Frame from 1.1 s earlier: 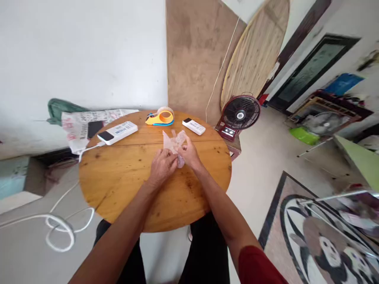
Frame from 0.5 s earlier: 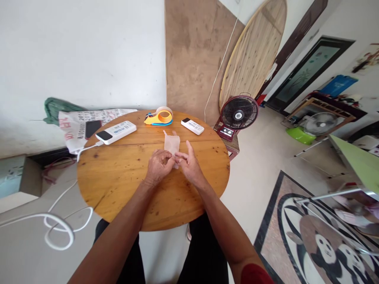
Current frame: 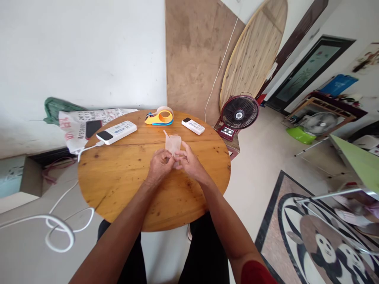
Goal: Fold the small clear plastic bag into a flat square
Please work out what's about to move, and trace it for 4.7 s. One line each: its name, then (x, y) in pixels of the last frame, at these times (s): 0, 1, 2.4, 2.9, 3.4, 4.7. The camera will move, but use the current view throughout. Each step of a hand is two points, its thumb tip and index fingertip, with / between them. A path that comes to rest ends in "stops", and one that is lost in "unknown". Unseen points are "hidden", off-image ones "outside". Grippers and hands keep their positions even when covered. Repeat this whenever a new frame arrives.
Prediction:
left hand: (172, 157)/(173, 161) (174, 159)/(173, 160) (173, 159)/(174, 161) (173, 159)/(175, 158) (172, 159)/(177, 156) (173, 158)/(173, 154)
right hand: (179, 159)/(180, 142) (180, 140)/(179, 143) (173, 145)/(176, 141) (173, 145)/(177, 140) stops

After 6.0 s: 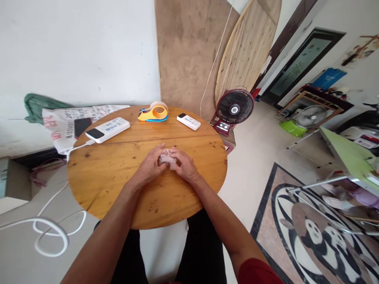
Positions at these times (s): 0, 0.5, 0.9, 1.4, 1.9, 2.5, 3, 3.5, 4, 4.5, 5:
left hand: (164, 165)/(169, 153) (164, 163)/(169, 155) (165, 161)/(167, 155) (168, 158)/(168, 159) (170, 157)/(170, 153) (169, 160)/(169, 153) (169, 160)/(169, 154) (170, 157)/(169, 153) stops
right hand: (173, 164)/(169, 158) (171, 166)/(167, 157) (172, 163)/(167, 155) (167, 170)/(170, 159) (167, 165)/(167, 155) (169, 164)/(166, 155) (169, 162)/(167, 156) (170, 160)/(166, 155) (169, 162)/(169, 149) (174, 157)/(167, 156) (172, 161)/(166, 159)

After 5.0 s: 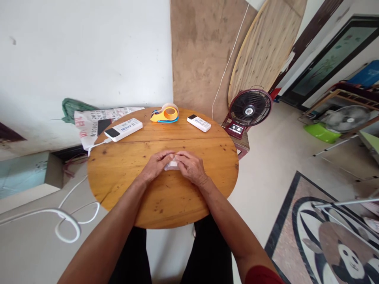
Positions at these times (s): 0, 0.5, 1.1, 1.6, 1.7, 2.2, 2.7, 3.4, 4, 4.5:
right hand: (178, 161)/(172, 159) (172, 164)/(173, 154) (184, 153)/(181, 146) (175, 148)/(175, 149) (176, 147)/(176, 150) (176, 153)/(172, 155) (176, 157)/(173, 158) (178, 155)/(173, 156) (180, 147)/(177, 149) (173, 151)/(176, 154)

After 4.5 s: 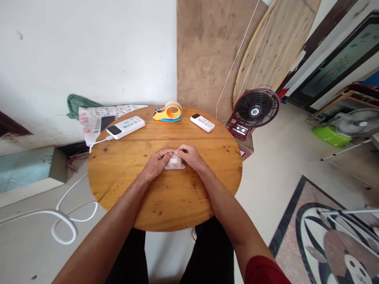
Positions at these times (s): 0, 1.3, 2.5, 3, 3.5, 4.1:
left hand: (174, 154)/(177, 158) (174, 154)/(178, 153) (175, 153)/(177, 155) (175, 155)/(174, 156) (167, 149)/(167, 149) (171, 154)/(169, 149)
right hand: (175, 152)/(178, 155) (177, 152)/(178, 154) (178, 154)/(178, 155) (177, 154)/(177, 155) (180, 149)/(178, 152) (179, 149)/(179, 146)

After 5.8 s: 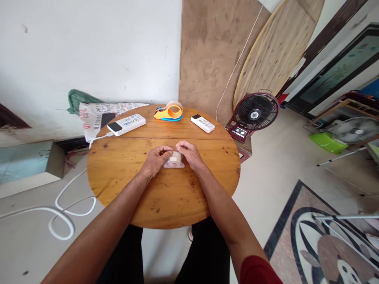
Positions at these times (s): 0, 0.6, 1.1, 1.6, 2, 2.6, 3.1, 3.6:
right hand: (177, 147)/(177, 148) (177, 153)/(174, 156) (181, 147)/(178, 149) (176, 149)/(177, 153) stops

